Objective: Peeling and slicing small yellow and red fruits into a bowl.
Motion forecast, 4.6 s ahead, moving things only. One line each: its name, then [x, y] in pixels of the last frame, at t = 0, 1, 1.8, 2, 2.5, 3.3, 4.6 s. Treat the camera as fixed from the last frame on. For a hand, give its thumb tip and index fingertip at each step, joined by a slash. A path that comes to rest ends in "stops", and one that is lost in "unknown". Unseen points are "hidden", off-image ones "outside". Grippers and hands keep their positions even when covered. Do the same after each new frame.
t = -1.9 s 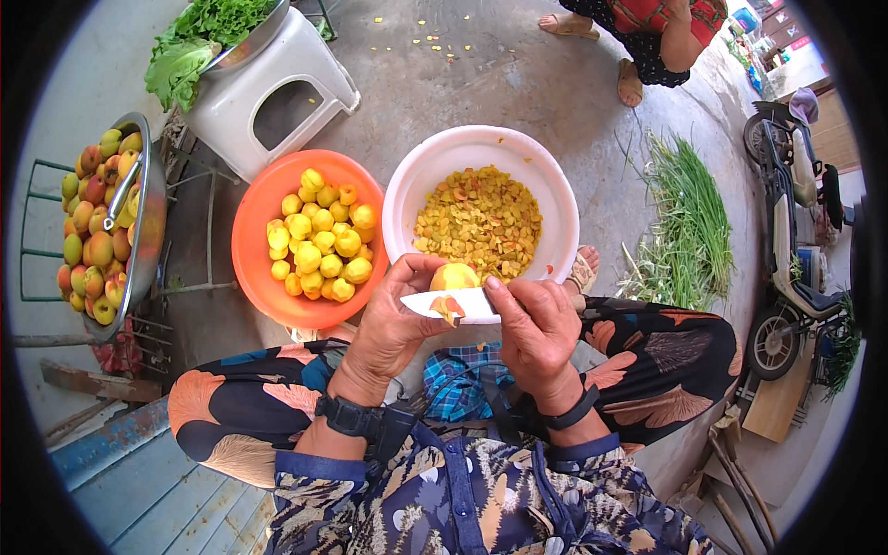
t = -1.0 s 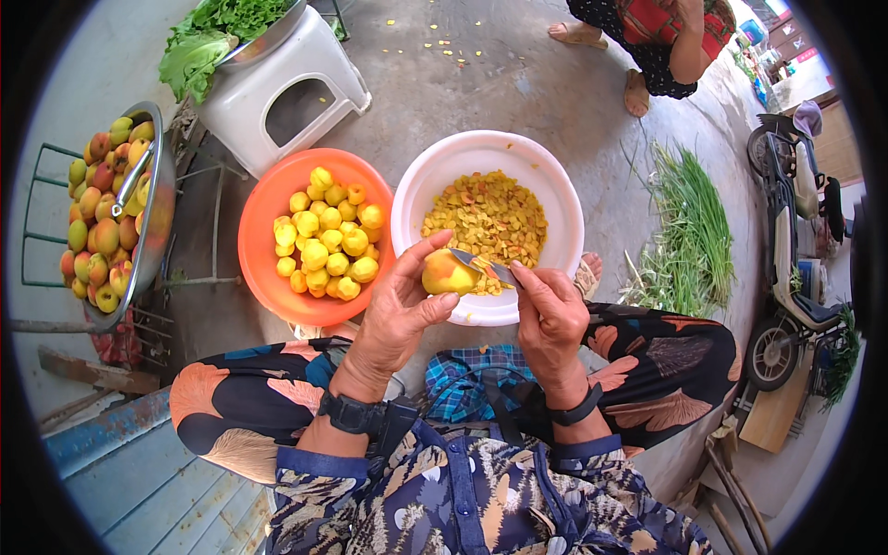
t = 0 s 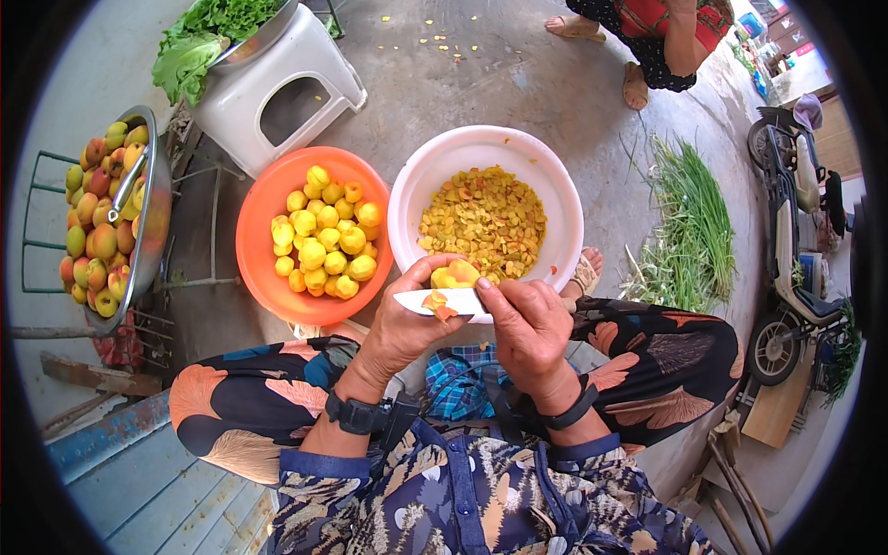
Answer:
small yellow peach: [455, 280] [457, 312] [455, 287] [448, 288] [454, 277] [455, 295] [457, 281]
paring knife: [451, 301] [491, 262] [456, 305] [446, 301] [455, 295] [458, 289] [449, 298]
left hand: [473, 317]/[457, 255] [465, 337]/[473, 280] [472, 324]/[459, 270] [468, 327]/[453, 271] [468, 317]/[457, 252] [471, 320]/[452, 264] [448, 299]/[454, 259]
right hand: [494, 309]/[481, 277] [529, 287]/[518, 259] [501, 310]/[489, 278] [492, 309]/[481, 277] [499, 301]/[489, 274] [505, 297]/[493, 270] [498, 306]/[487, 275]

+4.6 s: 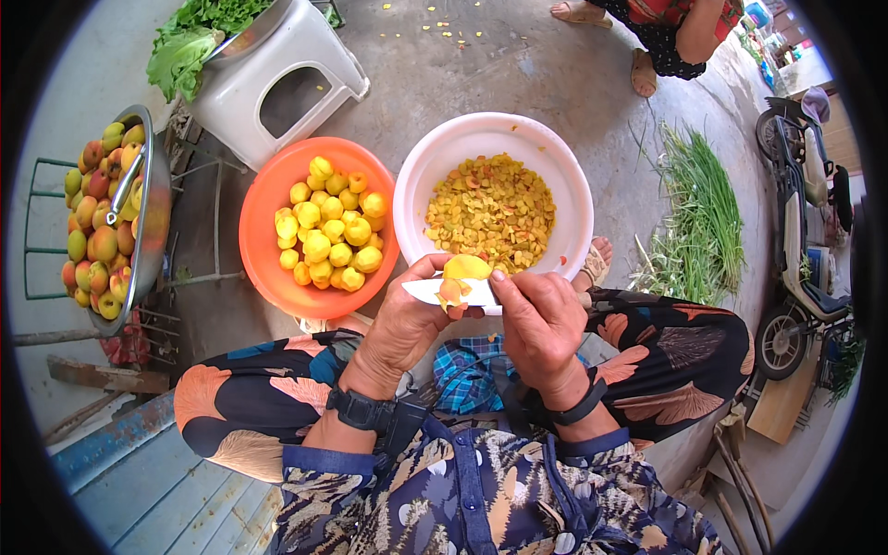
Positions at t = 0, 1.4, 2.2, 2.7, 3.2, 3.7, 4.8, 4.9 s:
small yellow peach: [466, 273] [468, 285] [461, 274] [467, 279] [464, 282] [468, 294] [456, 272] [449, 264]
paring knife: [458, 291] [463, 298] [466, 296] [455, 301] [447, 309] [514, 247] [494, 254] [469, 275]
left hand: [457, 293]/[463, 250] [462, 315]/[463, 263] [458, 301]/[461, 238] [455, 307]/[459, 257] [461, 316]/[457, 253] [464, 319]/[468, 255] [447, 286]/[445, 239] [435, 275]/[444, 235]
right hand: [508, 300]/[497, 268] [510, 306]/[499, 275] [516, 299]/[507, 271] [506, 306]/[496, 274] [500, 310]/[488, 282] [541, 272]/[535, 254] [534, 274]/[528, 252] [518, 286]/[511, 262]

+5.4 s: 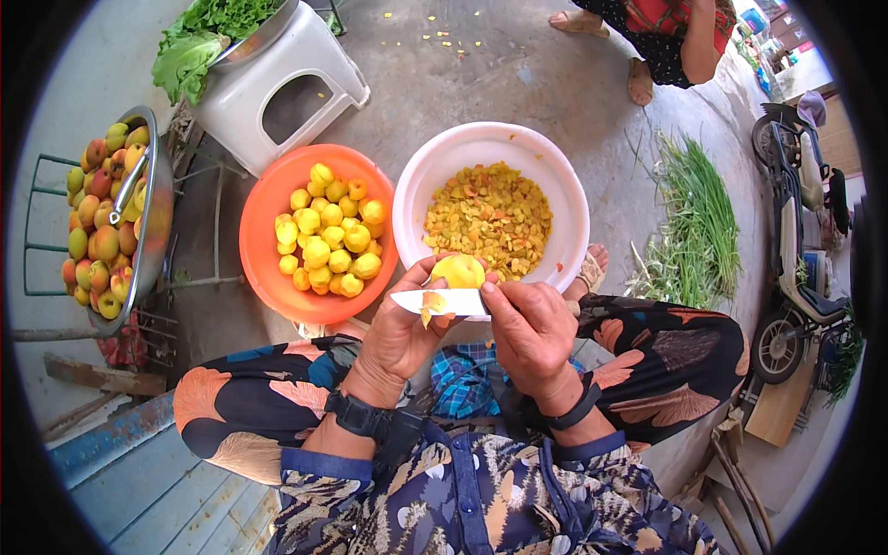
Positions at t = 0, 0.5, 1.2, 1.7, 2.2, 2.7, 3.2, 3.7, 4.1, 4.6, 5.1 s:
small yellow peach: [458, 276] [462, 288] [459, 283] [460, 296] [458, 287] [456, 280] [460, 284] [468, 305] [467, 287] [471, 290] [470, 294]
paring knife: [448, 301] [470, 278] [452, 306] [503, 250] [457, 304] [492, 264] [449, 312] [487, 274] [461, 305] [466, 308] [523, 247]
left hand: [431, 278]/[453, 249] [434, 280]/[452, 250] [452, 312]/[445, 259] [459, 320]/[447, 256] [461, 321]/[448, 260] [446, 300]/[451, 246] [441, 297]/[453, 256] [451, 306]/[468, 264] [452, 312]/[465, 262] [463, 321]/[463, 267] [471, 314]/[469, 256]
right hand: [497, 307]/[489, 281] [514, 290]/[509, 266] [502, 312]/[494, 281] [536, 273]/[534, 255] [503, 310]/[494, 281] [531, 280]/[527, 262] [500, 313]/[491, 284] [527, 289]/[525, 265] [512, 310]/[503, 282] [520, 303]/[512, 282] [552, 273]/[551, 259]

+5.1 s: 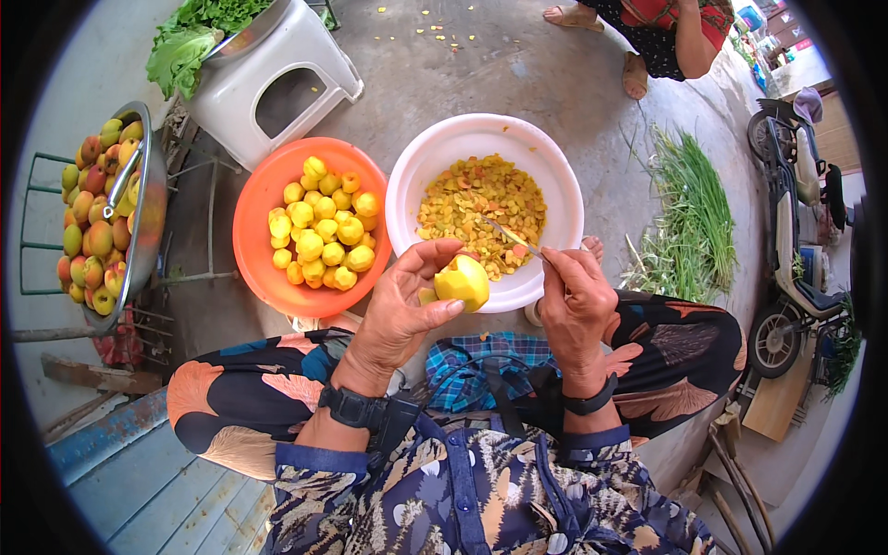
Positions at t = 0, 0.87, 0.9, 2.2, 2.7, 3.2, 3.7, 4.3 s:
small yellow peach: [462, 284] [425, 225] [426, 226] [461, 262] [469, 270] [464, 272] [471, 285] [465, 272]
paring knife: [516, 237] [460, 279] [460, 282] [449, 283] [459, 285] [451, 297] [492, 261] [454, 295]
left hand: [463, 305]/[461, 247] [393, 217]/[419, 194] [394, 218]/[420, 195] [446, 284]/[446, 235] [457, 296]/[468, 244] [449, 297]/[460, 245] [459, 297]/[471, 244] [457, 302]/[465, 250]
right hand: [546, 264]/[544, 250] [496, 296]/[494, 287] [494, 296]/[491, 288] [499, 293]/[490, 259] [513, 292]/[506, 261] [506, 306]/[494, 269] [534, 278]/[532, 251] [507, 303]/[498, 267]

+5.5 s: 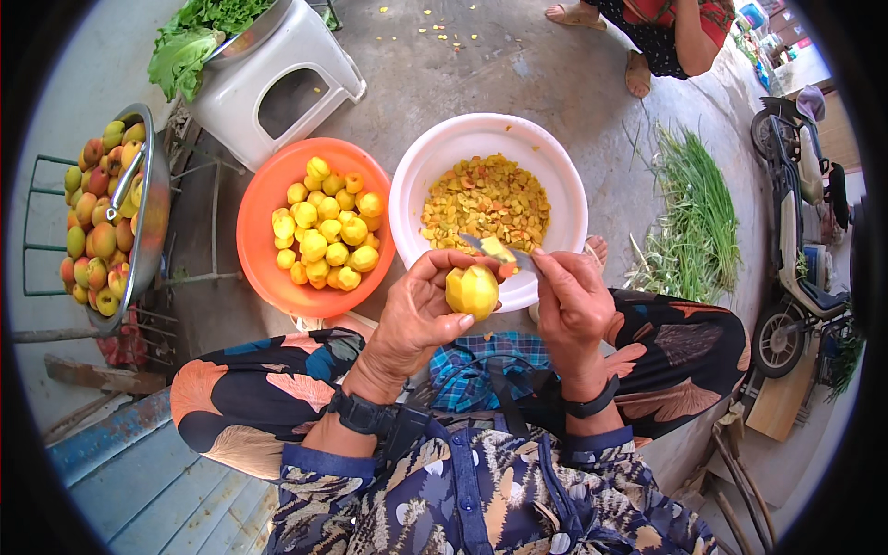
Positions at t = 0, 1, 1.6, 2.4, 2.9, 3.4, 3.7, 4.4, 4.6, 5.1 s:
small yellow peach: [472, 291] [449, 270] [452, 267] [460, 272] [475, 303] [464, 280] [462, 279] [463, 282] stops
paring knife: [502, 251] [508, 238] [443, 300] [457, 290] [472, 278] [448, 310] [452, 302] [448, 311] [457, 301] [456, 305]
left hand: [477, 318]/[470, 253] [437, 282]/[460, 238] [430, 283]/[446, 230] [432, 285]/[448, 248] [459, 300]/[469, 256] [447, 321]/[455, 252] [433, 297]/[453, 251] [442, 307]/[454, 253] [448, 301]/[459, 252] [451, 299]/[467, 248]
right hand: [541, 272]/[538, 251] [544, 266]/[543, 247] [494, 307]/[487, 277] [507, 303]/[500, 269] [519, 296]/[511, 262] [500, 315]/[491, 284] [509, 308]/[497, 276] [503, 312]/[493, 282] [510, 306]/[501, 276] [510, 307]/[501, 280]

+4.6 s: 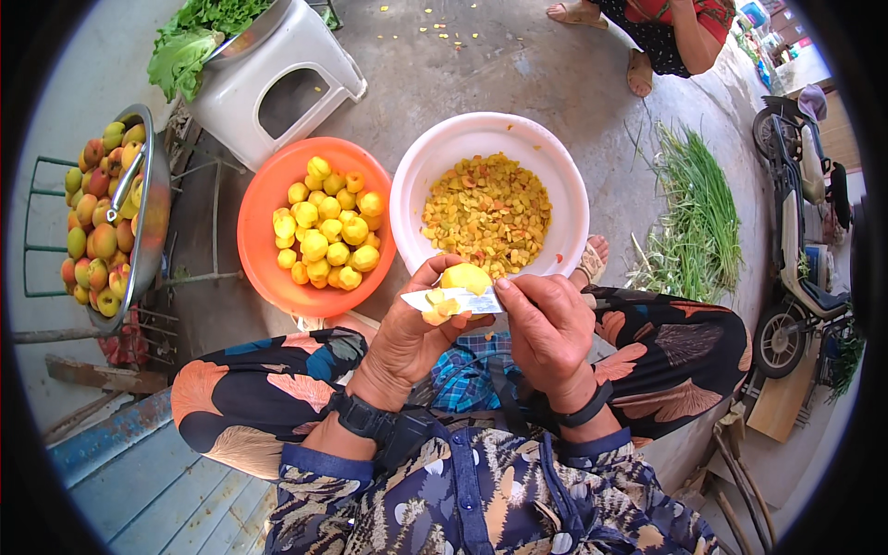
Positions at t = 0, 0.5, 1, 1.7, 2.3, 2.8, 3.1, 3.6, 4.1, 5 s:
small yellow peach: [465, 280] [470, 280] [467, 283] [464, 279] [475, 290] [468, 294] [473, 289] [467, 285] [454, 264] [461, 270]
paring knife: [458, 301] [457, 306] [471, 289] [449, 306] [497, 259] [473, 278] [492, 269] [511, 245] [448, 304] [454, 295]
left hand: [448, 302]/[460, 252] [451, 300]/[468, 248] [450, 301]/[465, 252] [461, 313]/[468, 247] [479, 313]/[465, 257] [473, 311]/[455, 257] [477, 315]/[459, 259] [469, 316]/[449, 258] [423, 268]/[446, 237] [429, 287]/[431, 262]
right hand: [511, 307]/[502, 277] [511, 308]/[502, 281] [523, 296]/[517, 269] [508, 310]/[497, 281] [536, 283]/[535, 257] [522, 293]/[517, 269] [535, 282]/[531, 263] [547, 275]/[543, 256] [504, 303]/[496, 277] [508, 308]/[499, 271]

